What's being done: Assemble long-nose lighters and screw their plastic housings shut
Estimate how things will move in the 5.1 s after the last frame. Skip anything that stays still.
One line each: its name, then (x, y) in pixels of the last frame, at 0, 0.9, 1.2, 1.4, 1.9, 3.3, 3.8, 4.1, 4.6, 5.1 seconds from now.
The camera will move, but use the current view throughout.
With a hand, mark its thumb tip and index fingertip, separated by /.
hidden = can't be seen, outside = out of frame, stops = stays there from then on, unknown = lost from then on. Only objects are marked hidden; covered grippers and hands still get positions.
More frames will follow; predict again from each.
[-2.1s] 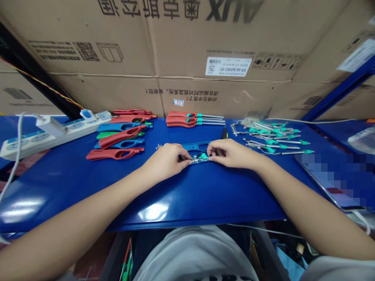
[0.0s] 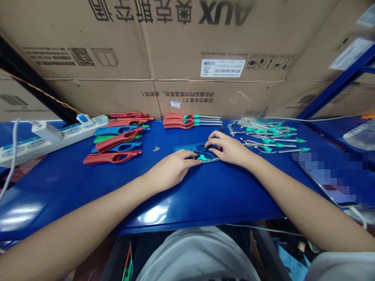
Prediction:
blue plastic housing cover: (193, 148) (196, 153) (197, 158) (198, 158) (198, 159) (199, 152) (200, 156) (198, 157) stops
left hand: (190, 164)/(203, 164) (191, 159)/(192, 151) (192, 163)/(193, 157) (192, 163)/(193, 158) (191, 166)/(194, 158) (191, 158)/(191, 155) (196, 162)/(189, 161) (196, 160)/(187, 165) (194, 165)/(191, 159) (195, 164)/(191, 162)
right hand: (210, 150)/(205, 148) (205, 158)/(201, 149) (206, 163)/(202, 154) (207, 163)/(203, 155) (207, 164)/(203, 155) (204, 155)/(207, 155) (202, 159)/(204, 157) (201, 158)/(201, 158) (203, 160)/(199, 153) (198, 162)/(193, 156)

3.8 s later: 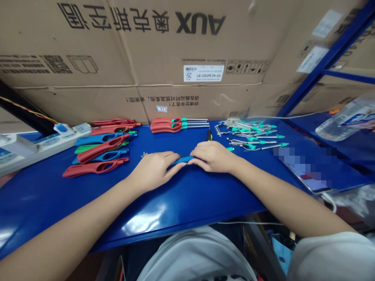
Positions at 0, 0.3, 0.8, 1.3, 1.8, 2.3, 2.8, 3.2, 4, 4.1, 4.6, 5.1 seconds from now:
blue long-nose lighter body: (185, 161) (184, 162) (181, 161) (181, 162) (179, 147) (182, 156) (177, 160) (180, 161) (187, 161) (190, 160) (198, 165) (198, 165)
blue plastic housing cover: (185, 159) (184, 160) (181, 159) (181, 161) (179, 146) (182, 155) (177, 159) (180, 160) (187, 160) (190, 159) (198, 164) (198, 164)
black and yellow screwdriver: (210, 137) (210, 137) (210, 137) (210, 137) (210, 137) (210, 137) (210, 137) (210, 137) (209, 139) (209, 140) (210, 139) (185, 146)
left hand: (184, 165)/(178, 165) (184, 163)/(176, 169) (182, 168)/(179, 163) (183, 167)/(179, 166) (170, 155)/(165, 156) (183, 163)/(175, 170) (182, 165)/(178, 176) (181, 173)/(166, 175) (180, 166)/(183, 156) (182, 167)/(184, 156) (177, 166)/(178, 162) (186, 175)/(188, 168)
right hand: (190, 162)/(192, 160) (188, 160)/(189, 161) (190, 162)/(186, 156) (185, 165)/(181, 160) (213, 136)/(213, 137) (193, 158)/(192, 153) (194, 159)/(195, 156) (194, 160)/(196, 159) (205, 140)/(199, 139) (211, 140)/(201, 140) (211, 142)/(202, 142) (186, 150)/(179, 142)

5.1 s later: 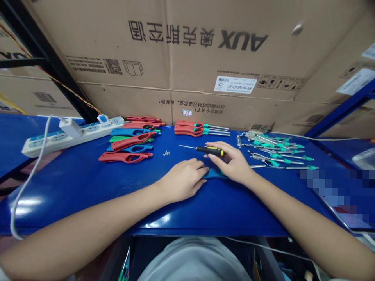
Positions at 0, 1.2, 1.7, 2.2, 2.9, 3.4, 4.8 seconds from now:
blue long-nose lighter body: (213, 174) (213, 174) (213, 174) (213, 174) (229, 171) (227, 170) (214, 171)
blue plastic housing cover: (213, 173) (213, 173) (213, 173) (213, 173) (229, 170) (227, 170) (214, 170)
black and yellow screwdriver: (215, 151) (223, 140) (235, 140) (236, 141) (249, 138) (246, 142) (222, 137)
small silver screw: hidden (187, 140) (201, 151) (205, 150) (215, 164) (212, 170) (205, 168)
left hand: (206, 179)/(208, 173) (208, 180)/(211, 171) (207, 155)/(209, 157) (206, 151)/(206, 154) (213, 172)/(210, 173) (214, 174)/(211, 174) (204, 177)/(208, 162)
right hand: (211, 155)/(205, 146) (227, 136)/(225, 136) (239, 134)/(239, 136) (239, 135)/(239, 137) (247, 127)/(251, 127) (241, 131)/(246, 130) (213, 144)/(220, 122)

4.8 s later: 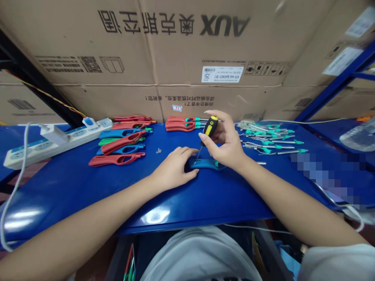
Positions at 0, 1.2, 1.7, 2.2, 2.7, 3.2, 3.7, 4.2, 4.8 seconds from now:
blue long-nose lighter body: (204, 164) (203, 167) (205, 167) (208, 165) (210, 165) (210, 165) (211, 167) stops
blue plastic housing cover: (204, 163) (203, 166) (205, 166) (208, 165) (210, 164) (210, 165) (211, 166) stops
black and yellow screwdriver: (209, 130) (201, 136) (201, 135) (202, 137) (209, 140) (205, 136) (209, 141) (207, 138) (212, 141)
left hand: (197, 171)/(200, 156) (200, 172)/(200, 165) (200, 172)/(199, 168) (201, 172)/(199, 170) (201, 172)/(200, 168) (200, 171)/(202, 169) (202, 173)/(203, 168) stops
right hand: (201, 137)/(206, 114) (199, 151)/(194, 121) (198, 148)/(192, 123) (202, 143)/(191, 122) (200, 139)/(198, 126) (207, 135)/(192, 120) (198, 147)/(194, 130) (208, 133)/(194, 120) (200, 145)/(200, 131)

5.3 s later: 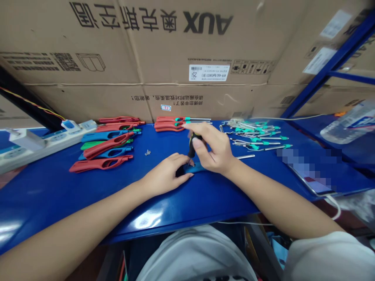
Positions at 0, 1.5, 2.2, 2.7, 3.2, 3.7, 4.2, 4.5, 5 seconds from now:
right hand: (191, 143)/(182, 129) (193, 134)/(182, 127) (187, 142)/(184, 133) (196, 138)/(177, 129) (189, 142)/(175, 131) (186, 150)/(182, 136) (191, 141)/(175, 127) (181, 155)/(175, 138) (190, 144)/(178, 134)

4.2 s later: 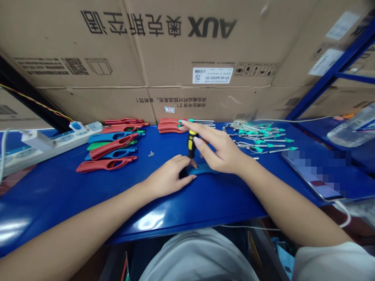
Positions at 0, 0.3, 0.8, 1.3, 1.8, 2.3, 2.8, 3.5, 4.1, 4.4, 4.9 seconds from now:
blue long-nose lighter body: (204, 169) (204, 170) (204, 170) (204, 169) (199, 171) (191, 152) (182, 141) (178, 137) stops
blue plastic housing cover: (204, 169) (204, 169) (204, 169) (204, 168) (199, 170) (190, 151) (181, 140) (177, 136) stops
black and yellow screwdriver: (192, 143) (193, 147) (194, 147) (196, 144) (197, 146) (229, 110) (229, 118) (224, 131) stops
left hand: (195, 176)/(197, 170) (195, 176)/(198, 169) (195, 176)/(198, 169) (195, 176)/(197, 170) (195, 175)/(198, 169) (175, 157)/(178, 151) (177, 155)/(178, 143) (184, 155)/(182, 141) (184, 155)/(181, 141) (183, 156)/(181, 141) (145, 136)/(138, 125)
right hand: (195, 143)/(180, 129) (185, 156)/(179, 140) (194, 146)/(182, 135) (198, 139)/(180, 131) (185, 149)/(180, 141) (221, 108)/(220, 107) (223, 119)/(220, 119) (224, 142)/(220, 137) (208, 145)/(204, 140) (207, 144)/(201, 135) (209, 145)/(206, 146)

